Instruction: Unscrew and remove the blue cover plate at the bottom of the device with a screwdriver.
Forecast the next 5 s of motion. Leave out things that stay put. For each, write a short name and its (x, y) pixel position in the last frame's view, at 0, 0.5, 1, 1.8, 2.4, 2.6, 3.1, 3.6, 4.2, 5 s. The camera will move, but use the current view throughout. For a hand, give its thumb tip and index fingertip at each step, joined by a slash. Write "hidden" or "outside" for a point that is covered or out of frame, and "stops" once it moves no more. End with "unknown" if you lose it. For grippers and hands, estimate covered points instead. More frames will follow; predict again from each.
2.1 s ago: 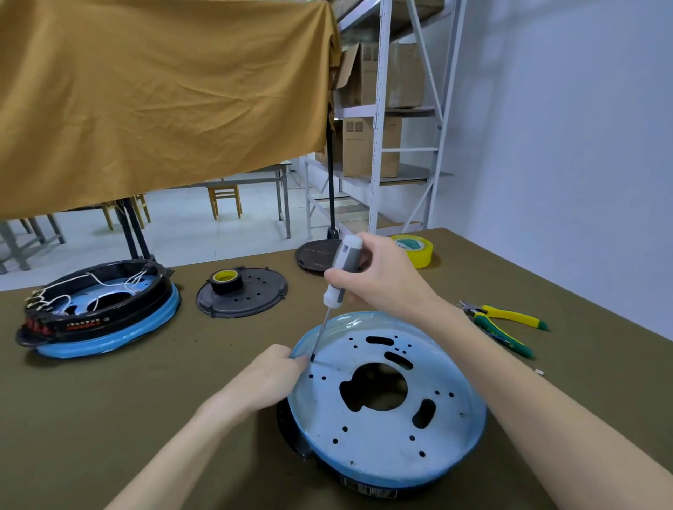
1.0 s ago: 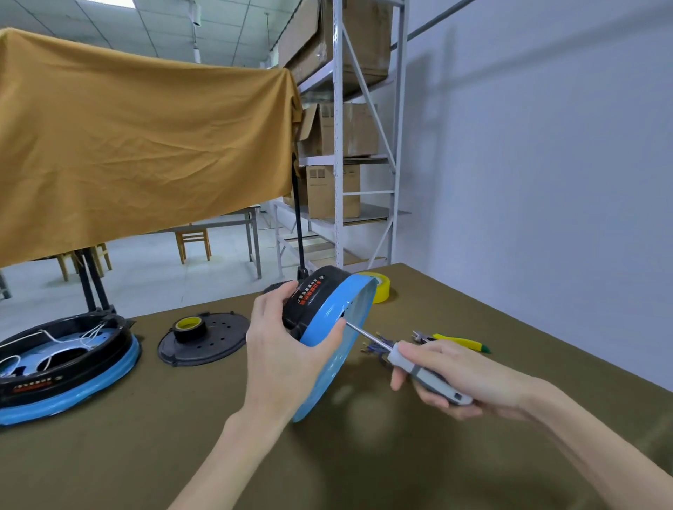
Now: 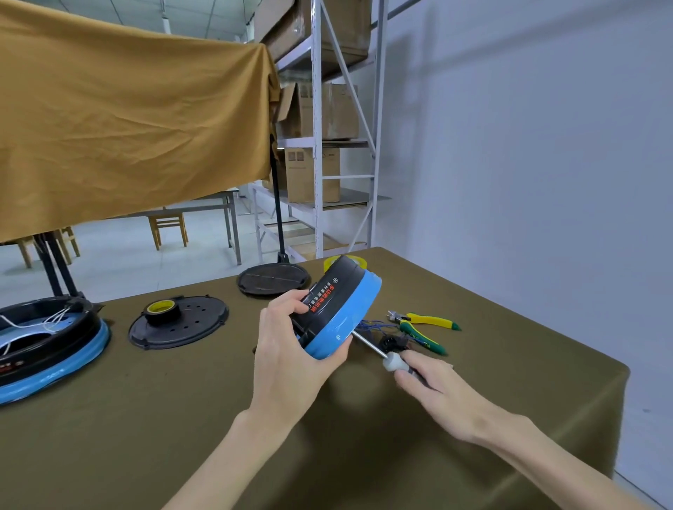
round black device with blue cover plate: (331, 308) (339, 316) (338, 327) (319, 319) (280, 307) (266, 305) (265, 305) (268, 304) (241, 306) (267, 341)
grey and white screwdriver: (391, 361) (398, 362) (397, 369) (384, 343) (357, 307) (339, 292) (333, 284) (334, 284) (344, 354) (315, 365)
left hand: (348, 344)/(307, 305) (362, 344)/(323, 290) (316, 304)/(326, 293) (293, 291)/(301, 288) (250, 279)/(256, 272) (234, 281)/(238, 274) (232, 282)/(232, 272) (233, 284)/(231, 275) (193, 295)/(196, 289) (195, 359)/(203, 359)
right hand: (395, 371)/(413, 382) (396, 373)/(414, 379) (387, 380)/(407, 383) (387, 357)/(396, 360) (362, 320)/(363, 305) (352, 293)/(355, 305) (346, 292)/(351, 286) (346, 292)/(343, 278) (348, 364)/(356, 356) (224, 402)/(229, 374)

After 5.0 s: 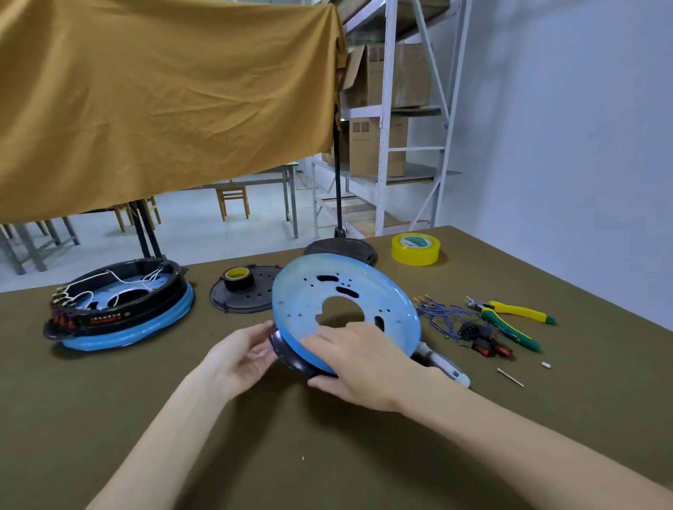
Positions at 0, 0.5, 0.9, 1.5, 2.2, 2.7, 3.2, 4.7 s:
round black device with blue cover plate: (345, 318) (365, 348) (373, 352) (378, 356) (380, 357) (380, 356) (381, 356) (373, 355)
left hand: (274, 328)/(280, 328) (293, 315)/(307, 354) (302, 326)/(311, 364) (305, 330)/(313, 366) (306, 332)/(317, 365) (308, 332)/(316, 366) (308, 333)/(316, 366) (309, 334)/(310, 362)
right hand: (307, 375)/(311, 348) (303, 332)/(302, 327) (298, 329)/(299, 336) (304, 332)/(302, 338) (309, 336)/(305, 336) (302, 336)/(310, 339) (308, 333)/(303, 338) (422, 301)/(422, 301)

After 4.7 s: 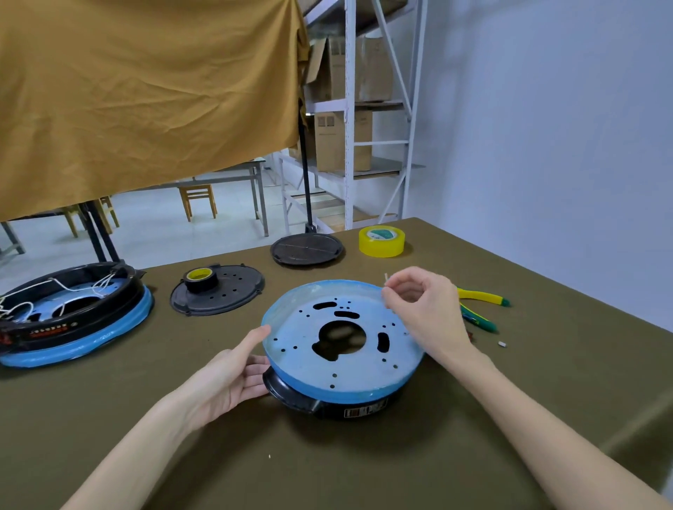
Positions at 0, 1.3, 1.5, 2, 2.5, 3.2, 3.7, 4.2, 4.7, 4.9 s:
long silver screw: (387, 279) hidden hidden (466, 349) (472, 353) (472, 353) (472, 353) (472, 353) (472, 353) hidden
small silver sleeve nut: hidden hidden hidden hidden hidden hidden (318, 326) (433, 304) hidden hidden
left hand: (274, 330)/(278, 359) (271, 324)/(274, 353) (272, 324)/(272, 351) (271, 324)/(275, 353) (274, 326)/(282, 359) (245, 322)/(239, 319) (324, 330)/(323, 322) (336, 346)/(349, 349) (331, 345)/(345, 359) (348, 359)/(348, 371)
right hand: (385, 291)/(385, 290) (456, 339)/(449, 345) (464, 355)/(454, 346) (470, 359)/(474, 362) (322, 368)/(327, 340) (290, 383)/(292, 375) (319, 325)/(309, 335) (434, 307)/(431, 318) (497, 341)/(494, 337) (463, 349)/(471, 357)

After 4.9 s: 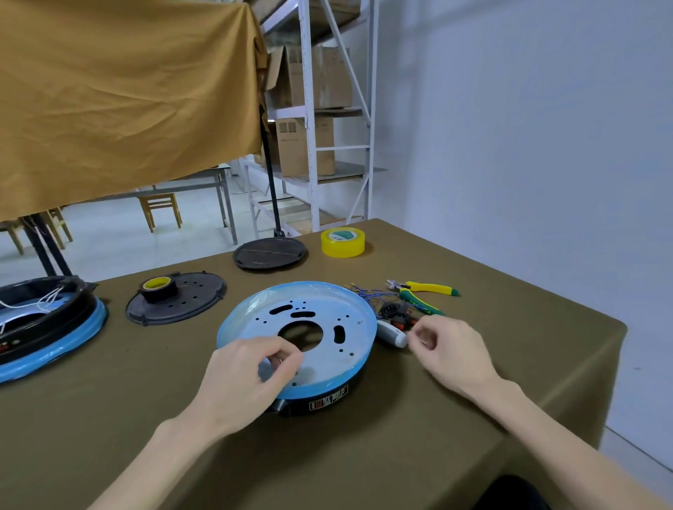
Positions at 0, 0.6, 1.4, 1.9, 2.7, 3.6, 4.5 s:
round black device with blue cover plate: (298, 345) (296, 344) (288, 351) (297, 372) (302, 382) stops
grey and white screwdriver: (383, 330) (383, 301) (349, 289) (342, 297) (302, 251) (291, 260) (293, 262)
left hand: (299, 352)/(300, 364) (316, 396)/(302, 373) (311, 418)/(287, 394) (267, 325)/(269, 301) (277, 313)/(287, 286) (286, 318)/(301, 317) (299, 295)/(309, 291)
right hand: (411, 336)/(418, 343) (382, 304)/(393, 308) (333, 299)/(355, 290) (329, 311)/(341, 310) (303, 203)/(295, 243) (293, 216)/(284, 252) (265, 204)/(282, 223)

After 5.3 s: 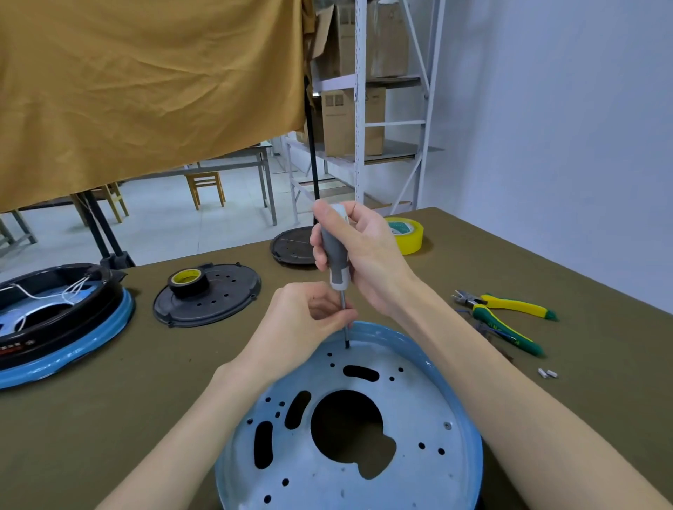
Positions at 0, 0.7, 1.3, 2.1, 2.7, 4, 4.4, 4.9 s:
round black device with blue cover plate: (349, 433) (349, 433) (349, 433) (349, 433) (349, 433) (388, 440) (355, 364) (292, 306)
grey and white screwdriver: (340, 276) (343, 273) (341, 275) (342, 274) (337, 274) (365, 285) (351, 254) (375, 275)
left hand: (353, 310)/(350, 313) (344, 309)/(353, 304) (353, 316)/(348, 312) (354, 314)/(348, 318) (350, 333)/(345, 311) (314, 330)/(324, 386) (282, 280)/(298, 318) (275, 261)/(245, 236)
right hand: (314, 206)/(324, 220) (335, 195)/(312, 223) (313, 212)/(324, 222) (329, 196)/(320, 228) (323, 215)/(334, 240) (363, 242)/(375, 238) (358, 222)/(380, 228) (388, 275)/(387, 308)

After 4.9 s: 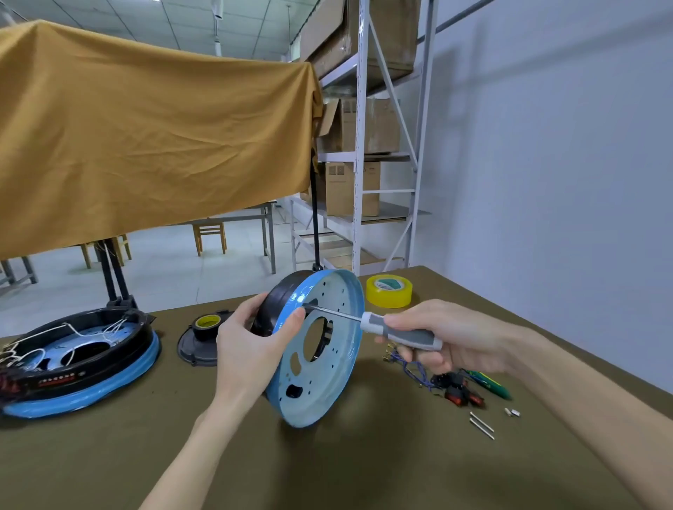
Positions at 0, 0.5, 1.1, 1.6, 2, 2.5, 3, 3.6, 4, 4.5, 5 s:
round black device with blue cover plate: (310, 346) (313, 346) (340, 354) (357, 364) (363, 368) (364, 394) (365, 395) (367, 391) (359, 380) (332, 371) (322, 370)
grey and white screwdriver: (372, 324) (366, 334) (352, 318) (357, 314) (342, 296) (323, 313) (320, 311) (335, 300) (374, 291) (410, 291) (399, 289)
left hand: (300, 312)/(276, 291) (298, 308)/(279, 292) (289, 302)/(292, 311) (293, 308)/(308, 328) (299, 316)/(309, 345) (295, 347)/(314, 371) (296, 350)/(316, 379) (285, 382)/(300, 384) (287, 356)/(301, 347) (289, 303)/(296, 303) (277, 304)/(285, 308)
right hand: (381, 324)/(381, 349) (361, 351)/(378, 340) (349, 322)/(378, 327) (360, 311)/(385, 317) (337, 294)/(349, 273) (317, 299)/(320, 284) (300, 286)/(332, 285) (333, 268)/(349, 276) (384, 262)/(396, 282) (423, 276)/(421, 288) (416, 281)/(414, 284)

